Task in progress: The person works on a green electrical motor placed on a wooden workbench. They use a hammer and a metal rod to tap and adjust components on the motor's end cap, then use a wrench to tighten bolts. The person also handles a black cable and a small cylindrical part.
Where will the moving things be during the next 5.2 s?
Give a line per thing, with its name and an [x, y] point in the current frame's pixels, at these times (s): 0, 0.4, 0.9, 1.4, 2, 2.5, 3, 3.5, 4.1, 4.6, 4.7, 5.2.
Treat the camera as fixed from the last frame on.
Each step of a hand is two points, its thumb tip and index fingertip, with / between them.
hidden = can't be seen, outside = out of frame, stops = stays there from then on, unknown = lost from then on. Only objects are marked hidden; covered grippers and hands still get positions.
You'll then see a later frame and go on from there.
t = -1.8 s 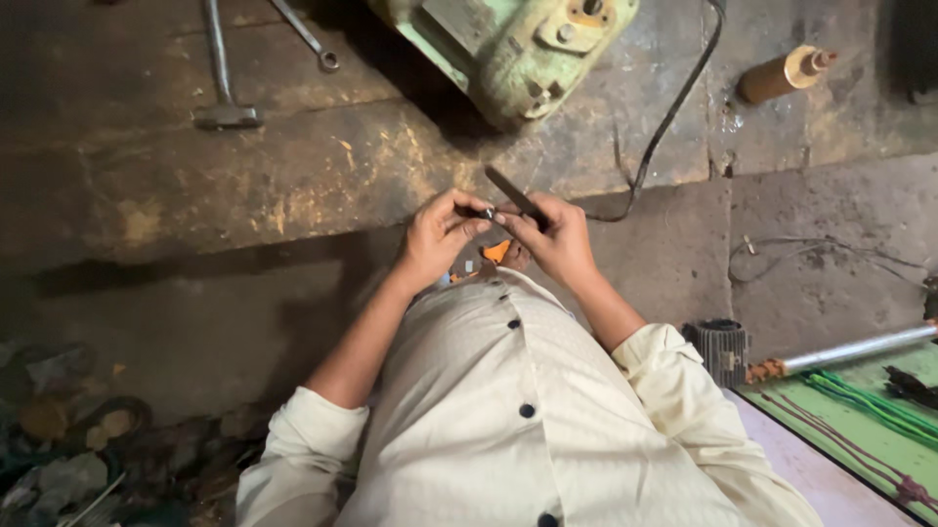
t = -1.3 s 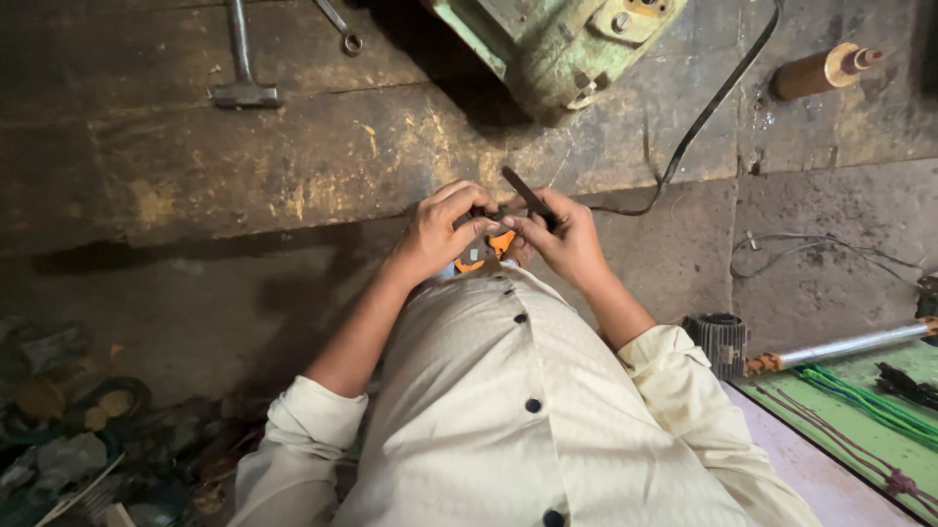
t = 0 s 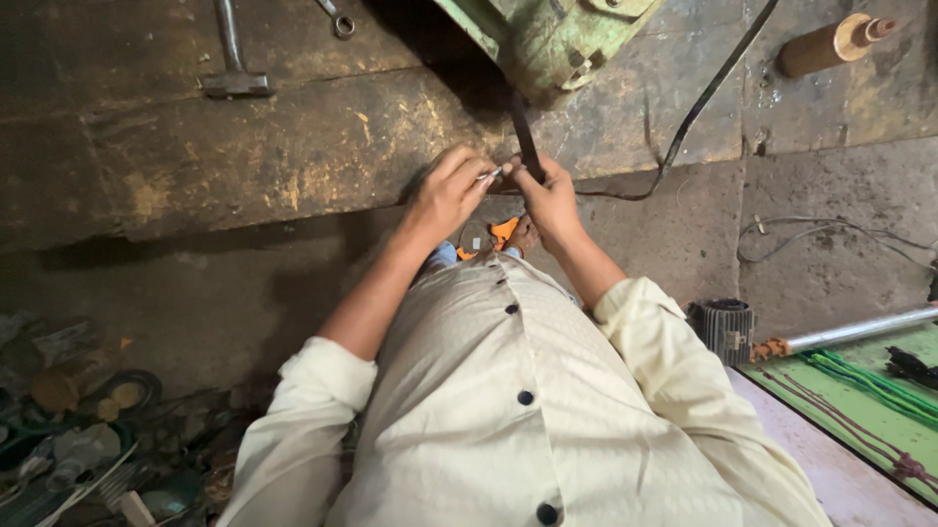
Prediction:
flat knife blade: [528, 143] [514, 151] [508, 176] [508, 182] [510, 172] [518, 171] [505, 183] [511, 185] [503, 193] [556, 147] [555, 128] hidden
small black rubber piece: [495, 173] [488, 165] [488, 167] [492, 167] [491, 166] [490, 165] [493, 168] hidden hidden [496, 170] [505, 173] [620, 151]
left hand: [486, 181]/[487, 168] [484, 176]/[482, 167] [482, 175]/[485, 165] [484, 175]/[489, 161] [483, 175]/[488, 162] [481, 180]/[487, 165] [479, 183]/[486, 169] [489, 175]/[488, 166] [487, 174]/[489, 165] [498, 175]/[494, 163] [505, 178]/[498, 167] [618, 163]/[621, 133]
right hand: [513, 170]/[511, 164] [514, 168]/[524, 161] [524, 198]/[517, 167] [530, 220]/[519, 174] [532, 207]/[515, 159] [532, 196]/[523, 158] [535, 213]/[512, 174] [525, 211]/[518, 175] [524, 230]/[510, 182] [571, 169]/[573, 150] [583, 155]/[581, 130] [625, 153]/[613, 128]

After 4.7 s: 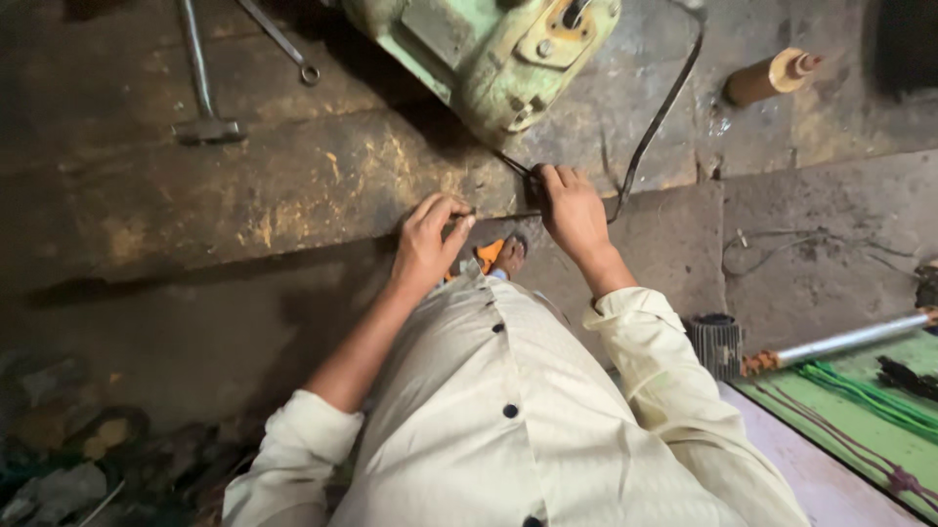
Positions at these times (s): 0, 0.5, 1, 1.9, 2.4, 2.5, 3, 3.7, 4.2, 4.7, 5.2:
flat knife blade: [517, 168] hidden hidden [519, 188] stops
small black rubber piece: [469, 212] [562, 192] [571, 171] [595, 25] outside outside hidden hidden hidden [534, 112] [596, 74]
small black rubber piece: hidden hidden hidden hidden hidden hidden hidden [262, 152] [230, 146] hidden hidden
black power cable: [679, 85] [679, 85] [679, 85] [700, 44] outside outside outside [668, 13] stops
left hand: [469, 217]/[462, 208] [558, 204]/[552, 179] [574, 178]/[568, 140] outside outside outside outside [112, 35]/[113, 17] [286, 171]/[272, 154] [526, 106]/[523, 74] outside
right hand: [543, 192]/[539, 170] [569, 193]/[559, 171] [587, 173]/[579, 156] [607, 36]/[607, 14] [598, 6]/outside [602, 5]/outside [601, 12]/outside [556, 42]/[560, 20] [549, 40]/[553, 32] [541, 129]/[536, 108] [607, 73]/[603, 63]

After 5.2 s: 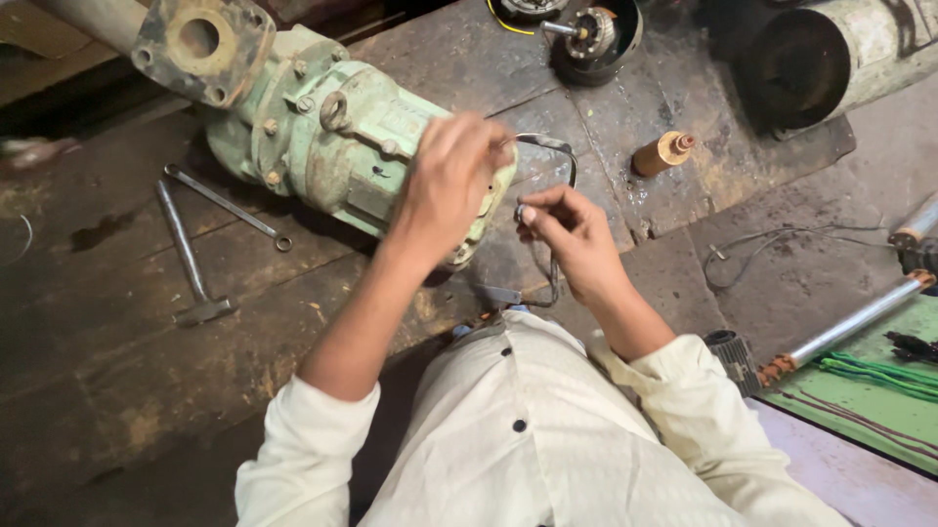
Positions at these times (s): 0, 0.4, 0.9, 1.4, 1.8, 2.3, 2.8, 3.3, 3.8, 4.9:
small black rubber piece: [520, 214] [502, 184] hidden hidden hidden hidden hidden hidden hidden hidden
left hand: [505, 164]/[508, 151] [516, 148]/[500, 144] [513, 145]/[488, 145] [512, 142]/[488, 140] [510, 136]/[490, 134] [481, 174]/[473, 156] [481, 175]/[484, 161] [479, 174]/[477, 163] [485, 180]/[487, 172] [474, 204]/[461, 158]
right hand: [527, 213]/[524, 203] [509, 173]/[510, 176] [501, 164]/[498, 172] [490, 179]/[499, 168] [488, 182]/[500, 171] [493, 180]/[504, 162] [508, 184]/[505, 171] [514, 179]/[507, 166] [501, 173]/[498, 172] [519, 190]/[521, 157]

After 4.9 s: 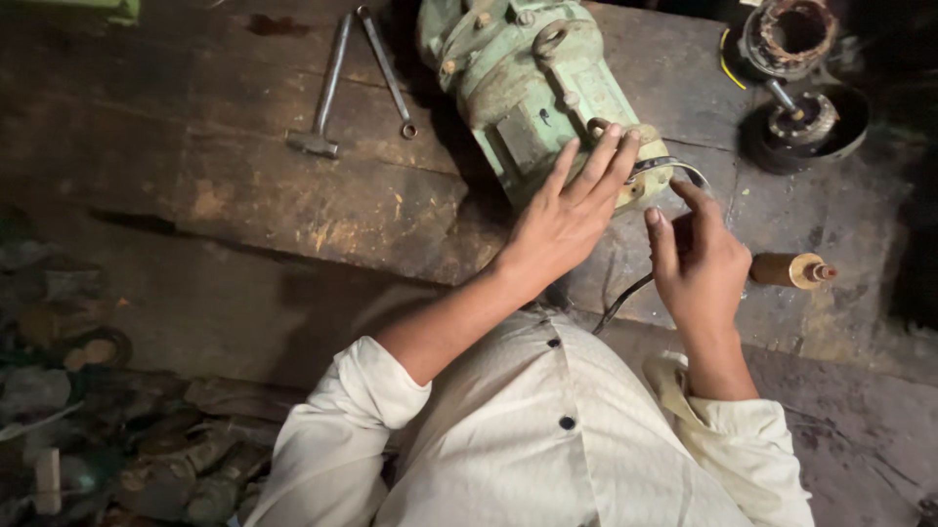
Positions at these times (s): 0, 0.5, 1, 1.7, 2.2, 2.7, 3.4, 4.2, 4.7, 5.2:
metal hammer: [328, 91] [328, 91] [335, 90] [336, 105] [389, 121] [595, 365] [696, 281] [689, 225] [727, 239] [700, 325]
left hand: [600, 203]/[618, 156] [342, 166]/[335, 144] [342, 154]/[335, 135] [369, 170]/[358, 144] [374, 205]/[384, 181] [543, 357]/[591, 360] [609, 168]/[624, 162] [615, 174]/[623, 167] [611, 175]/[621, 167] [625, 197]/[638, 156]
right hand: [653, 216]/[675, 187] [693, 292]/[714, 272] [667, 288]/[692, 266] [621, 264]/[631, 238] [639, 286]/[675, 250] [620, 324]/[637, 281] [672, 299]/[703, 268] [691, 278]/[695, 225] [721, 294]/[741, 232] [693, 334]/[705, 297]

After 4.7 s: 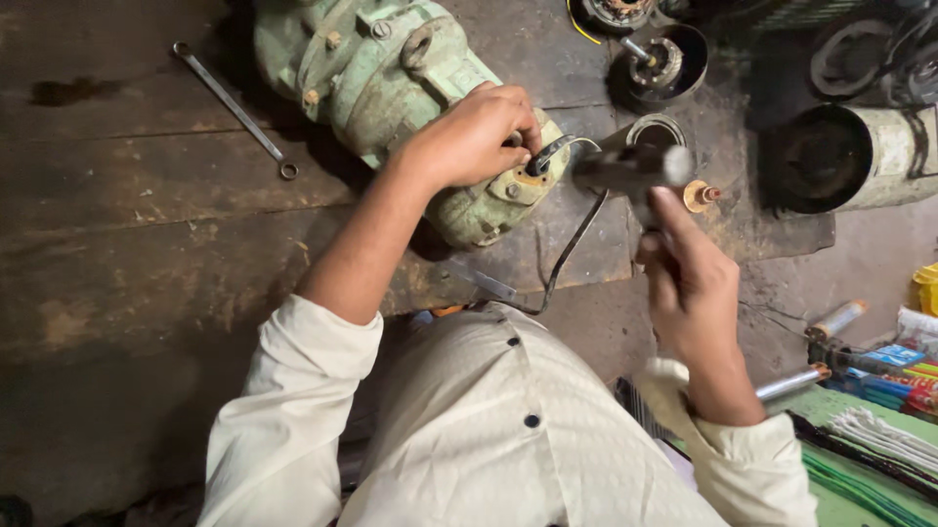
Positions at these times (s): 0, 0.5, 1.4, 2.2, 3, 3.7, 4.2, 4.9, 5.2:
metal hammer: [649, 202] [621, 274] hidden [614, 289] stops
black power cable: [598, 205] [598, 205] [568, 158] [563, 197] [565, 202] [583, 187] [582, 181] [582, 186] [587, 192]
left hand: [523, 159]/[530, 150] [544, 180]/[546, 139] [533, 175]/[527, 146] [538, 180]/[532, 152] [540, 180]/[535, 157] [523, 184]/[526, 181] [514, 192]/[529, 170] [530, 174]/[531, 159] [542, 168]/[538, 155]
right hand: [653, 250]/[658, 192] [627, 279]/[628, 244] [558, 165]/[565, 159] [556, 202]/[564, 185] [562, 207]/[564, 184] [563, 202]/[574, 182] [561, 197]/[573, 176] [559, 198]/[574, 185] [570, 203]/[576, 193]

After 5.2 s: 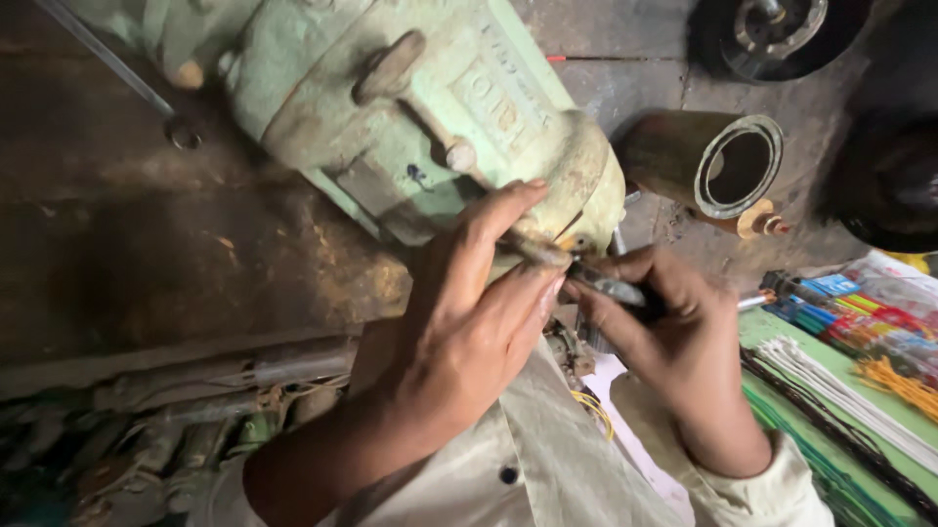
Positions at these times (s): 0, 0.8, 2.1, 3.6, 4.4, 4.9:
metal hammer: [601, 261] [601, 261] [601, 261] [937, 377] [926, 269] [912, 316]
black power cable: [616, 290] [608, 324] [647, 353] [644, 365] stops
left hand: [557, 287]/[556, 263] [567, 263]/[580, 247] [563, 350]/[563, 339] [554, 337]/[501, 347] [555, 332]/[491, 318] [550, 321]/[492, 306]
right hand: [585, 296]/[598, 277] [612, 335]/[594, 284] [590, 355]/[605, 320] outside outside/[789, 360] [884, 445]/[800, 393]

